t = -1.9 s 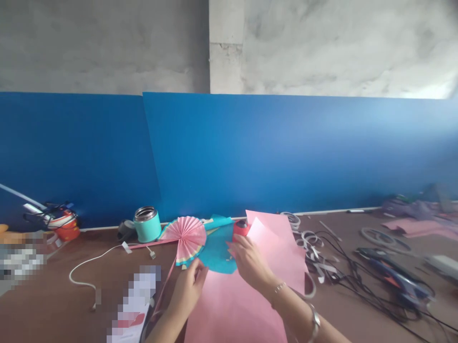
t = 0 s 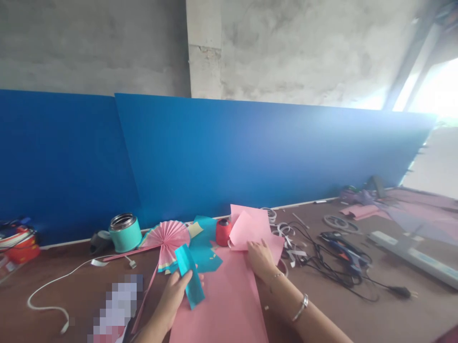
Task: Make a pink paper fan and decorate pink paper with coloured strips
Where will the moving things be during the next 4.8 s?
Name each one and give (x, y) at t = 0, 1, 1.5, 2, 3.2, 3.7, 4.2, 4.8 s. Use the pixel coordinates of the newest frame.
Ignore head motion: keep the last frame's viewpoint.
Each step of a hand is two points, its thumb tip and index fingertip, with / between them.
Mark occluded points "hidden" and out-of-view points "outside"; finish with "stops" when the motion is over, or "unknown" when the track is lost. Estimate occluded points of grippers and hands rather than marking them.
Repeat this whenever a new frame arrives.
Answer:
bunch of pink paper sheets: (252, 231) (203, 239) (190, 243) stops
folded teal paper strip: (190, 274) (183, 269) (183, 270) (181, 266) (185, 268) (194, 266) (175, 256) (208, 273)
black-handled scissors: hidden hidden hidden hidden hidden (214, 265) (211, 278) (228, 255)
small red cup-shaped container: (223, 232) (223, 232) (230, 227) (236, 227) stops
left hand: (196, 270)/(197, 268) (190, 264)/(188, 261) (186, 265)/(184, 267) (184, 261)/(181, 263) (188, 260)/(187, 263) (199, 264)/(201, 266) (181, 257)/(183, 259) (204, 286)/(207, 283)
right hand: (254, 254)/(246, 244) (220, 250)/(206, 241) (230, 232)/(232, 216) (276, 244)/(270, 241) unknown

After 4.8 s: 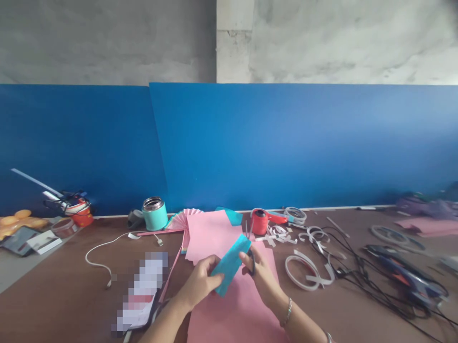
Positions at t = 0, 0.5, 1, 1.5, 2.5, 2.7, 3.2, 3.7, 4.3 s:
folded teal paper strip: (230, 265) (228, 269) (216, 259) (204, 249) (197, 247) stops
black-handled scissors: (250, 250) (252, 248) (247, 252) (239, 260) (228, 278) stops
left hand: (225, 276)/(227, 273) (216, 277)/(223, 266) (223, 259)/(223, 261) (215, 251)/(215, 257) (205, 249)/(202, 250) stops
right hand: (239, 254)/(239, 252) (244, 256)/(245, 243) (237, 261)/(239, 248) (232, 268)/(231, 256) (229, 291)/(222, 286) stops

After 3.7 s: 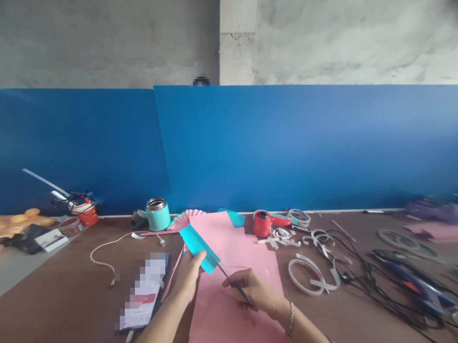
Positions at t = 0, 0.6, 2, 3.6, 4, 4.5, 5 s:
folded teal paper strip: (199, 248) (199, 248) (199, 248) (203, 250) (205, 253) stops

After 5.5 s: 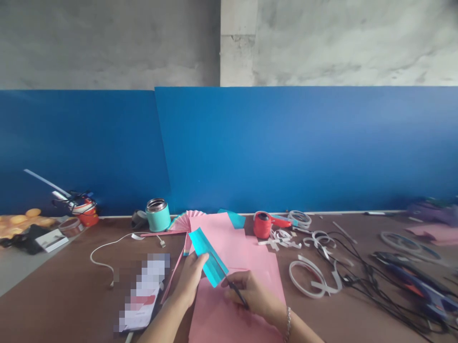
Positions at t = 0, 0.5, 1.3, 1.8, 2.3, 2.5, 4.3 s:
folded teal paper strip: (208, 256) (208, 257) (210, 258) (208, 260) (209, 262) (209, 262) (212, 268)

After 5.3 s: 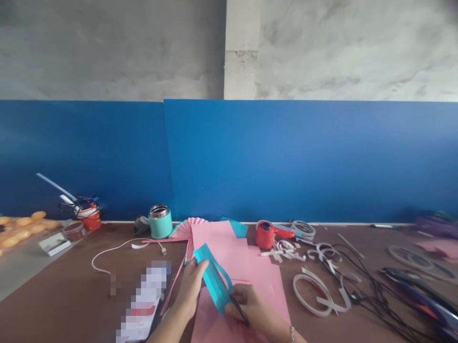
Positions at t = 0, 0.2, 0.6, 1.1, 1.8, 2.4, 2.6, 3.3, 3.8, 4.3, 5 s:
left hand: (209, 260)/(211, 260) (211, 261)/(212, 262) (212, 262)/(215, 262) (208, 258)/(209, 257) (202, 257)/(204, 256) (208, 260)/(209, 259) (210, 264)/(211, 265) (211, 265)/(210, 268) stops
right hand: (229, 312)/(230, 311) (226, 311)/(228, 309) (225, 309)/(225, 307) (225, 307)/(240, 267) (225, 313)/(227, 275) (227, 312)/(235, 265) (226, 310)/(228, 267) (223, 307)/(223, 272) stops

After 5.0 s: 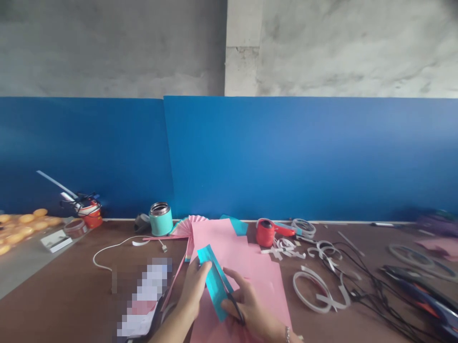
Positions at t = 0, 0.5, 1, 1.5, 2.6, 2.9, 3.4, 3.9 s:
folded teal paper strip: (216, 281) (215, 281) (216, 282) (217, 284) (220, 286) (220, 286) (223, 293) (225, 295)
left hand: (212, 263)/(211, 267) (209, 258)/(211, 259) (211, 260)/(211, 264) (214, 261)/(214, 265) (217, 263)/(219, 264) (217, 262)/(220, 262) (219, 263)/(222, 263) (223, 266)/(227, 265)

